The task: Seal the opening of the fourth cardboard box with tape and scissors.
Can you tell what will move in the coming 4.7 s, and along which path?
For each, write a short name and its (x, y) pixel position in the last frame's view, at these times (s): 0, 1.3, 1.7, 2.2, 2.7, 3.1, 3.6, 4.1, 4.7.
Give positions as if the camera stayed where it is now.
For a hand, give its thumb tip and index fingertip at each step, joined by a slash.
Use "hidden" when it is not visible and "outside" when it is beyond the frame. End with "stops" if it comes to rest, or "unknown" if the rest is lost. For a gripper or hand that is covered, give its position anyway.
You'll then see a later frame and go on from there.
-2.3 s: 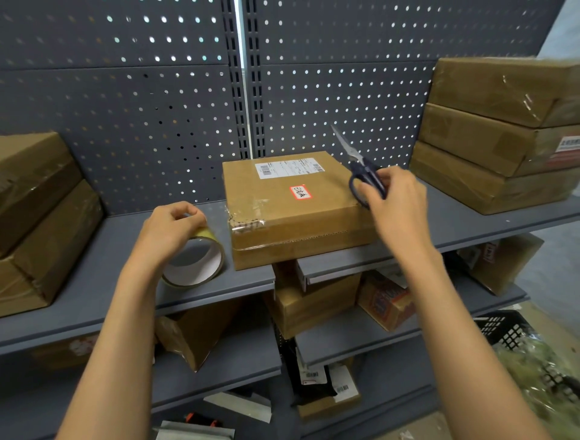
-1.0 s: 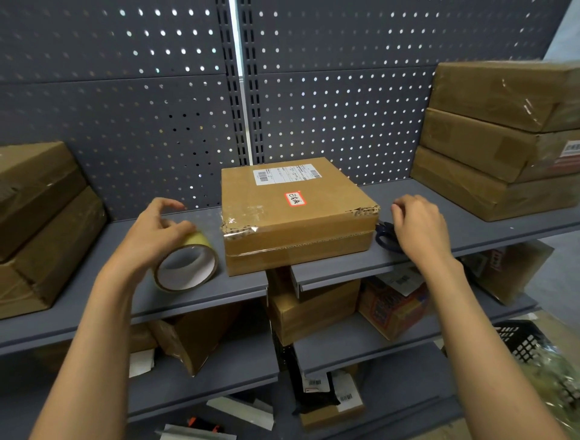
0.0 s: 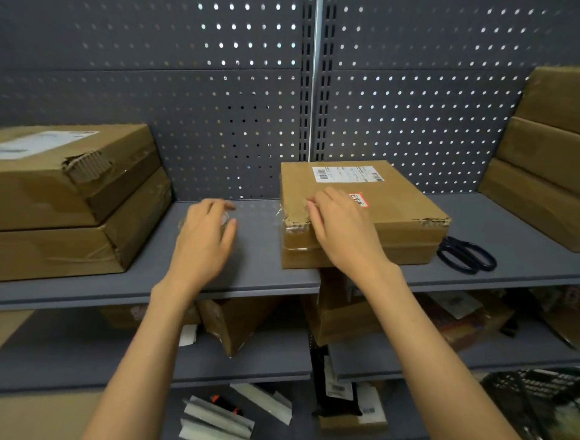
left hand: (231, 220)/(230, 208) (296, 233)/(283, 197) (298, 244)/(288, 211) (310, 240)/(286, 200) (310, 233)/(297, 193) (317, 230)/(299, 199) (402, 222)/(402, 193) (422, 223)/(426, 204) (427, 222)/(426, 205)
right hand: (311, 200)/(311, 204) (298, 233)/(309, 217) (299, 245)/(303, 199) (304, 247)/(301, 195) (303, 249)/(302, 198) (333, 221)/(336, 187) (440, 216)/(450, 191) (439, 227)/(437, 207) (440, 228)/(441, 212)

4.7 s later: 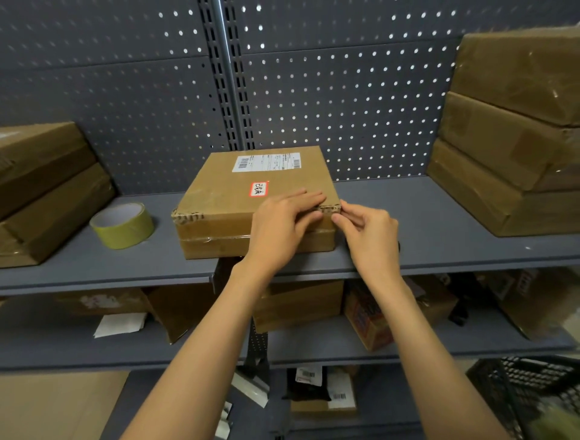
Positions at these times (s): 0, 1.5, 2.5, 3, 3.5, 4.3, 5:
roll of yellowish clear packing tape: (121, 225) (128, 223) (168, 150) (299, 184) (328, 209) (319, 242) (305, 258)
left hand: (319, 209)/(323, 192) (115, 224)/(109, 215) (160, 145)/(148, 136) (320, 161)/(309, 157) (365, 187)/(346, 184) (340, 221)/(333, 216) (321, 227)/(317, 233)
right hand: (334, 215)/(341, 198) (197, 187)/(206, 180) (222, 170)/(224, 171) (325, 158)/(311, 144) (350, 175)/(343, 170) (328, 191)/(329, 196) (308, 177)/(313, 182)

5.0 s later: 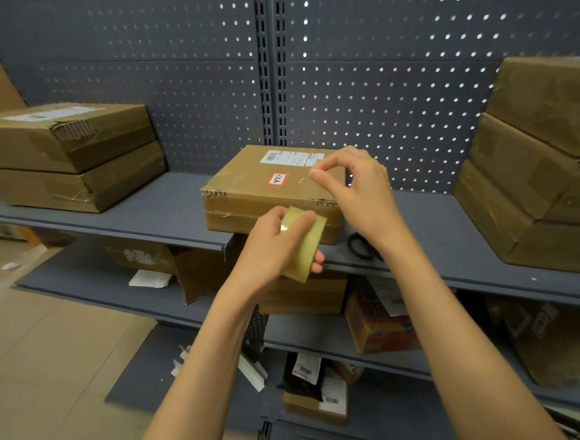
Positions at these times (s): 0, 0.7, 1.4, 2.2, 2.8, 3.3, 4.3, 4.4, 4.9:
roll of yellowish clear packing tape: (302, 243) (325, 257) (323, 244) (317, 237) (320, 242) (316, 270) (311, 273) stops
left hand: (312, 213)/(311, 220) (333, 218)/(340, 232) (328, 206)/(337, 219) (326, 203)/(339, 210) (326, 214)/(336, 218) (319, 240)/(331, 255) (303, 230)/(300, 231) (302, 231)/(297, 228) (301, 233)/(304, 232)
right hand: (310, 170)/(313, 174) (316, 170)/(316, 173) (319, 164)/(318, 167) (317, 180)/(315, 177) (313, 190)/(306, 177) stops

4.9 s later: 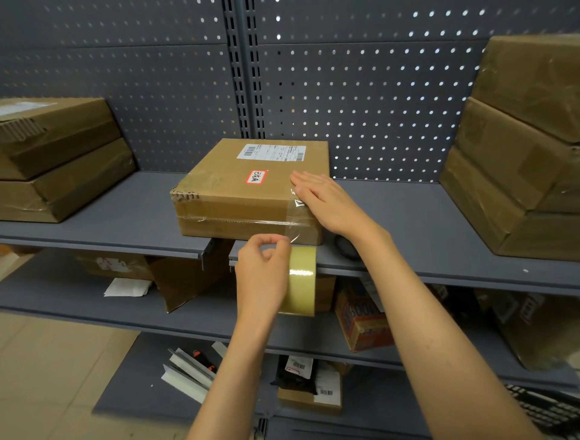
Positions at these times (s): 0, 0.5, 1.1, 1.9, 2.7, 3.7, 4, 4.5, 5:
scissors with dark blue handles: (344, 245) (344, 245) (344, 245) (364, 233) (369, 255) (349, 258) (350, 257) (346, 260) (355, 229)
left hand: (283, 236)/(287, 235) (284, 233)/(288, 234) (283, 233)/(286, 232) (289, 228)/(289, 235) (287, 231)/(289, 234) (286, 232)/(293, 232) (286, 234)/(293, 233) (278, 238)/(288, 239) (271, 227)/(281, 230)
right hand: (298, 187)/(290, 173) (299, 186)/(291, 172) (348, 190)/(343, 180) (369, 237)/(380, 230) (351, 276)/(375, 260) (342, 273)/(356, 268) (347, 272)/(355, 268) (340, 277)/(350, 269) (340, 241)/(348, 242)

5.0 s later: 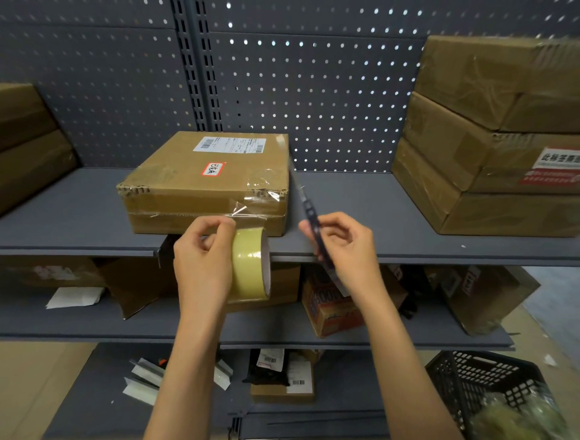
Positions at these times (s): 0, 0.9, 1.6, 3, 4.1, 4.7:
roll of yellowish clear packing tape: (248, 264) (284, 274) (287, 277) (290, 270) (278, 243) (269, 229)
scissors with dark blue handles: (310, 213) (341, 218) (339, 224) stops
left hand: (229, 217)/(239, 220) (275, 226)/(282, 231) (282, 227)/(287, 235) (298, 264)/(301, 265) (288, 214)/(299, 215) (279, 203)/(289, 202)
right hand: (298, 227)/(306, 228) (333, 211)/(331, 201) (290, 223)/(281, 217) (286, 218)/(287, 232) (261, 150)/(270, 157) (259, 165)/(266, 171)

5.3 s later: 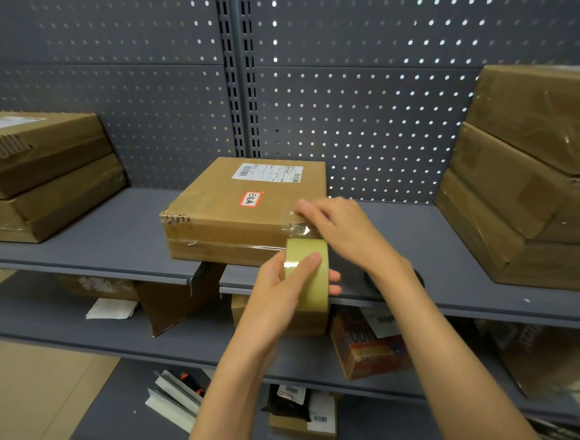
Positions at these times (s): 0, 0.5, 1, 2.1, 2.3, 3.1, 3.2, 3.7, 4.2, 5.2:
roll of yellowish clear packing tape: (307, 275) (300, 318) (296, 315) stops
scissors with dark blue handles: (378, 279) (378, 279) (378, 279) (378, 279) (378, 279) (378, 279) (378, 279) (382, 270) (373, 270) (365, 322)
left hand: (319, 251)/(328, 248) (311, 278)/(322, 290) (305, 274)/(285, 260) (288, 268)/(283, 265) (288, 269)/(282, 264) (284, 268)/(290, 269) (284, 266)/(290, 265) (285, 268)/(285, 263) stops
right hand: (301, 200)/(301, 222) (303, 217)/(292, 206) (303, 216)/(292, 205) (303, 217)/(292, 206) (304, 217)/(293, 206) (307, 212)/(301, 196) (331, 208)/(322, 202) (382, 266)/(395, 265) (344, 277)/(374, 258) (350, 322)/(358, 307)

